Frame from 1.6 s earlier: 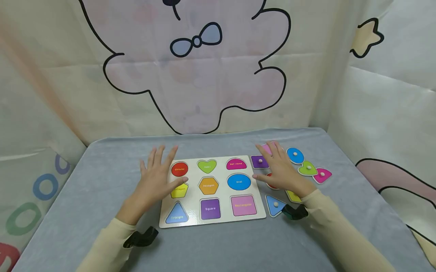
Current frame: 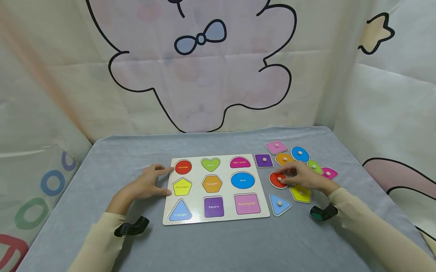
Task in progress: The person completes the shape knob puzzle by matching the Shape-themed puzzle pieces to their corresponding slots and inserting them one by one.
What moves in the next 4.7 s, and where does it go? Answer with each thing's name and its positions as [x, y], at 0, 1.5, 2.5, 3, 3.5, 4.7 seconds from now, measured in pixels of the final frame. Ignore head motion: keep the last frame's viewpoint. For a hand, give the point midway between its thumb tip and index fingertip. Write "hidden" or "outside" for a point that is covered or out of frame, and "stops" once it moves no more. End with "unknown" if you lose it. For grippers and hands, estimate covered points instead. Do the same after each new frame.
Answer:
red circle puzzle piece: [279, 180] [266, 172] [248, 166] [236, 166] [225, 165] [210, 163]
right hand: [281, 178] [271, 172] [251, 167] [240, 166] [228, 165] [213, 164]

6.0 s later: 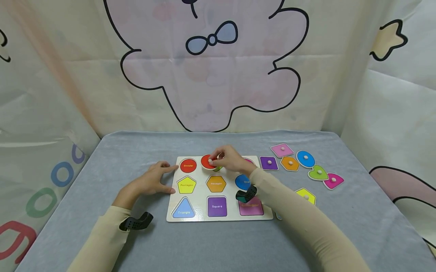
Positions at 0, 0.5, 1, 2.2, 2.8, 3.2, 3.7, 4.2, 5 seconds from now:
red circle puzzle piece: [209, 162] [208, 162] [207, 163] [188, 165] stops
right hand: [211, 163] [210, 162] [209, 163] [191, 164] [189, 166] [188, 164] [200, 157] [218, 158] [257, 166]

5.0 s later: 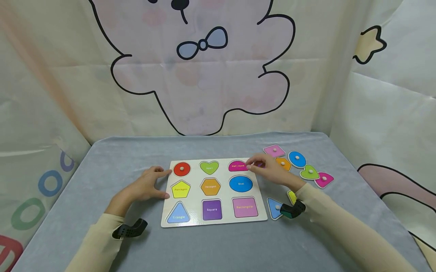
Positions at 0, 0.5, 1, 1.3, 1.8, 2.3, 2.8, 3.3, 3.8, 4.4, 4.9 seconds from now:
green heart puzzle piece: [309, 173] [309, 173] [309, 173] [309, 173] [309, 173] [309, 173] [309, 172] [308, 172] [297, 172] [278, 169] [264, 168]
right hand: [250, 167] [267, 167] [282, 166] [294, 163] [310, 163] [314, 172] [314, 172] [315, 172] [304, 172] [284, 169] [270, 167]

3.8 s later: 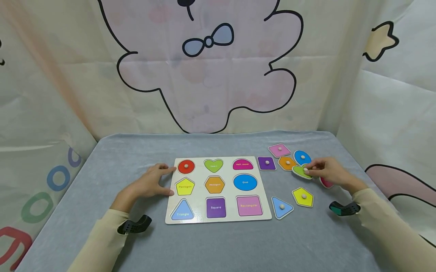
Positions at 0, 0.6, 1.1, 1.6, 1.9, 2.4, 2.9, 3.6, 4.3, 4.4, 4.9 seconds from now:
green heart puzzle piece: [302, 172] [283, 169] [269, 167] [255, 166] [247, 165] [235, 165] [222, 164] [213, 164] stops
right hand: [310, 172] [290, 168] [275, 166] [260, 166] [253, 165] [240, 165] [227, 164] [217, 164] stops

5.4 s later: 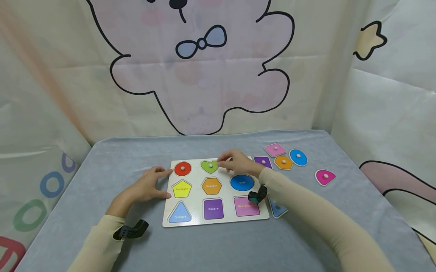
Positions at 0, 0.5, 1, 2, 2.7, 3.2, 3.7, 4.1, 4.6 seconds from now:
magenta half-round puzzle piece: [325, 178] [325, 178] [325, 178] [325, 178] [324, 177] [324, 176] [323, 175] [314, 171] [300, 170]
right hand: [220, 164] [241, 159] [262, 154] [303, 157] [327, 172] [329, 176] [328, 175] [321, 172] [307, 171]

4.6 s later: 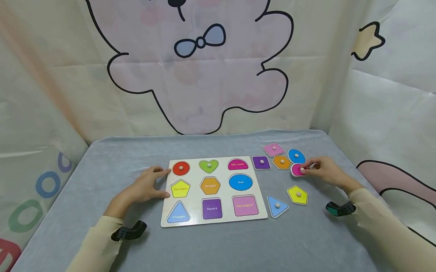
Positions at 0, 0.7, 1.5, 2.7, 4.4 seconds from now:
magenta half-round puzzle piece: [298, 170] [285, 165] [267, 161] [242, 161] [236, 164]
right hand: [305, 171] [291, 166] [272, 163] [247, 162] [238, 164]

